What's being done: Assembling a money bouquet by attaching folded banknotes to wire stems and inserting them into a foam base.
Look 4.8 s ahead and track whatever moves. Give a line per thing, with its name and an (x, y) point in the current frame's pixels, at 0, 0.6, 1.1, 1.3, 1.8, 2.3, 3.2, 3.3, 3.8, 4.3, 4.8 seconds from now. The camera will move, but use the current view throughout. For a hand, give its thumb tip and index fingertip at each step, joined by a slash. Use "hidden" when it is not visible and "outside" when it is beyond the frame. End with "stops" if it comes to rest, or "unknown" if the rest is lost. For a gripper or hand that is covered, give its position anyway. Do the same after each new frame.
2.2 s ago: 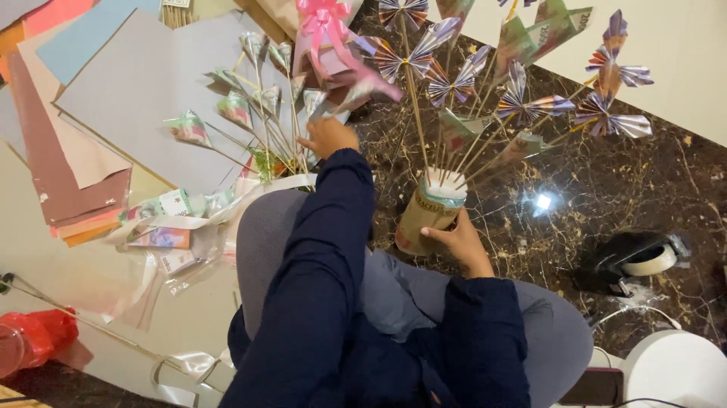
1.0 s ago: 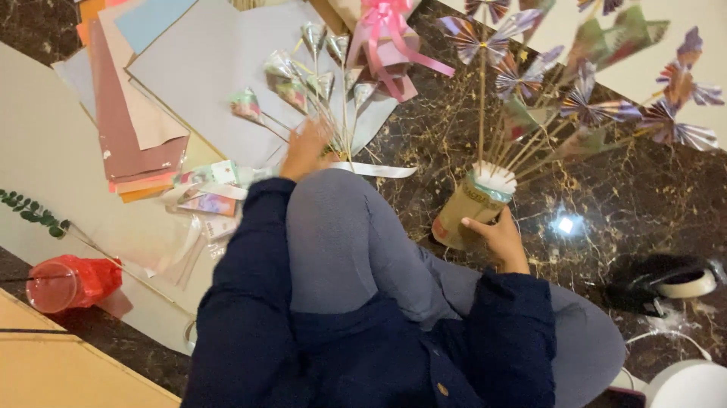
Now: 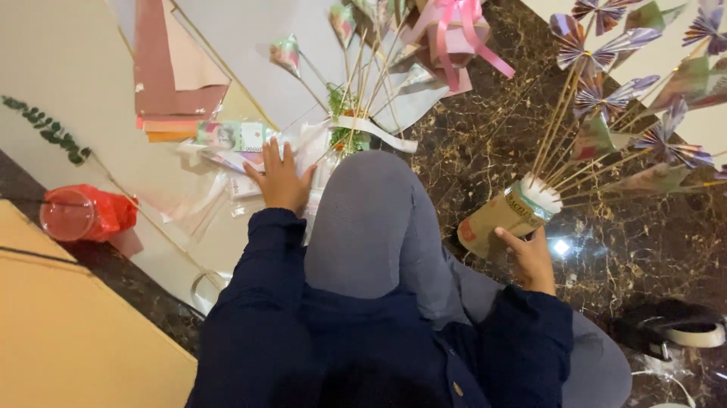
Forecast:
paper-wrapped foam base with money bouquet: (511, 215) (510, 215) (512, 217) (510, 217) (519, 209) (546, 202) (534, 189) (538, 195) (521, 219) (509, 221) (505, 224)
white ribbon strip: (358, 125) (350, 123) (344, 92) (322, 91) (354, 95) stops
left hand: (316, 166)/(288, 145) (342, 164)/(348, 151) (311, 118)/(310, 112) (309, 133)/(307, 125) (329, 157)/(315, 149) (325, 151)/(320, 146) (302, 165)/(306, 164) (303, 165)/(306, 163) (319, 170)/(321, 165) (329, 159)/(328, 152) (330, 154)/(326, 145)
right hand: (492, 232)/(523, 216) (494, 233)/(522, 218) (494, 235)/(522, 217) (493, 235)/(521, 217) (496, 226)/(526, 211) (503, 206)/(542, 200) (502, 196)/(539, 186) (504, 200)/(540, 193) (497, 219)/(510, 215) (493, 227)/(504, 228) (507, 221)/(525, 230)

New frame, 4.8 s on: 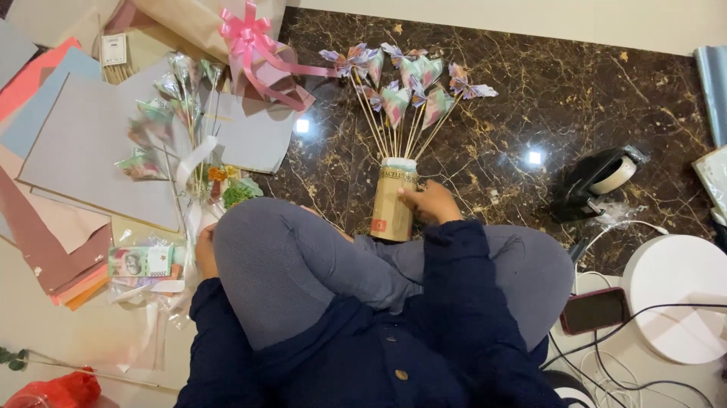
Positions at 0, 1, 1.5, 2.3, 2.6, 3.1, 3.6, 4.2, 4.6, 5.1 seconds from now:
paper-wrapped foam base with money bouquet: (395, 196) (384, 198) (397, 187) (397, 187) (397, 187) (403, 190) (412, 187) stops
green folded banknote flower on a stick: hidden (103, 84) (431, 67) (494, 94) (491, 94) (587, 80) (633, 54) (620, 46) (600, 32) (592, 30)
green folded 2000 banknote flower on a stick: hidden (100, 41) (390, 65) (286, 90) (301, 99) stops
left hand: (226, 226)/(217, 221) (298, 166)/(284, 155) (403, 208)/(403, 196) (348, 172)/(347, 168) (357, 169)/(339, 163) (414, 183)/(380, 173) (413, 199)/(392, 170) stops
right hand: (399, 191)/(428, 187) (402, 190)/(406, 173) (395, 194)/(400, 184) (427, 173)/(428, 168) (426, 174)/(426, 171) (460, 166)/(465, 157) (477, 144)/(476, 138) (473, 140)/(470, 133) (468, 139)/(465, 133) (462, 142)/(459, 137)

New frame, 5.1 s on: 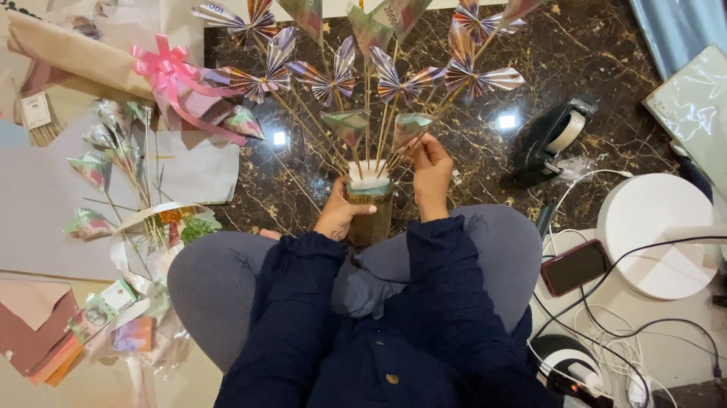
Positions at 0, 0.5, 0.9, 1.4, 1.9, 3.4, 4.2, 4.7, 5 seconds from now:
paper-wrapped foam base with money bouquet: (370, 197) (370, 196) (370, 195) (371, 193) (371, 196) (371, 193) (371, 192) (355, 194) (357, 194)
green folded banknote flower on a stick: (523, 7) (504, 11) (484, 9) (467, 5) (481, 25) (472, 34) (462, 34) (475, 18) (481, 8)
left hand: (381, 209)/(354, 177) (378, 207)/(354, 177) (379, 205)/(355, 179) (379, 205)/(357, 178) (379, 205)/(357, 178) (382, 204)/(353, 174) (378, 203)/(355, 175) (378, 200)/(351, 170) (356, 177)/(343, 162)
right hand: (415, 139)/(411, 134) (409, 141)/(404, 138) (396, 150)/(391, 149) (391, 153)/(390, 148) (397, 149)/(395, 150) (389, 160)/(389, 164) (389, 159)/(390, 163) (375, 196)/(387, 164) (365, 217)/(379, 181)

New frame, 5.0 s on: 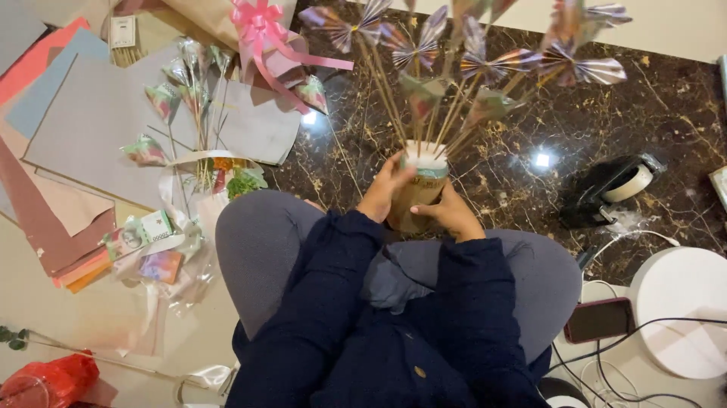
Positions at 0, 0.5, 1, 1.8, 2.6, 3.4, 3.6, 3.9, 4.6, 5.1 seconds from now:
green folded banknote flower on a stick: (585, 28) (601, 28) (599, 36) hidden hidden (572, 30) (567, 33) (577, 35) (574, 32) (571, 33)
green folded 2000 banknote flower on a stick: (311, 93) (308, 90) (311, 54) (208, 8) (210, 3) hidden hidden hidden hidden hidden
left hand: (411, 168)/(398, 152) (352, 181)/(342, 176) (372, 159)/(368, 156) (355, 121)/(350, 117) (361, 122)/(355, 116) (387, 137)/(387, 134) (389, 137)/(389, 137) (389, 139)/(390, 137) (392, 141)/(393, 138) (394, 145)/(398, 144)

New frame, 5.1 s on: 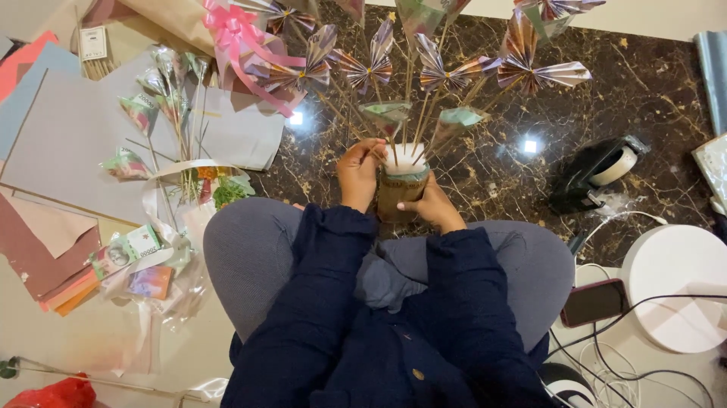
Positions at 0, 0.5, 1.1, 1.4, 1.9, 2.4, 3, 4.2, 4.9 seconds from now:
green folded banknote flower on a stick: (545, 23) (537, 21) (547, 22) (544, 23) (534, 23) (534, 26) (530, 28) (540, 32) (534, 29)
green folded 2000 banknote flower on a stick: hidden hidden hidden (292, 8) outside (271, 11) (279, 19) (302, 36) (298, 32)

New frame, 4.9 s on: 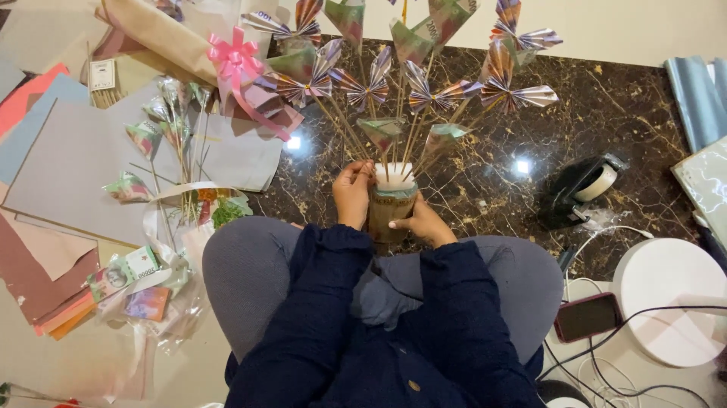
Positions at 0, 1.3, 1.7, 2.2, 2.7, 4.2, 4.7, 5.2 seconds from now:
green folded banknote flower on a stick: (513, 52) (516, 61) (517, 61) (511, 60) (519, 58) (528, 73) (542, 69) (523, 73)
green folded 2000 banknote flower on a stick: (294, 61) (299, 54) (297, 53) (291, 52) (291, 56) (294, 64) (307, 49) (282, 72)
left hand: (367, 164)/(370, 164) (370, 164)/(370, 164) (369, 166)/(369, 162) (383, 172)/(378, 168) (385, 172)/(380, 172) (386, 183)/(373, 167) (381, 171)/(379, 152) (378, 171)/(377, 160)

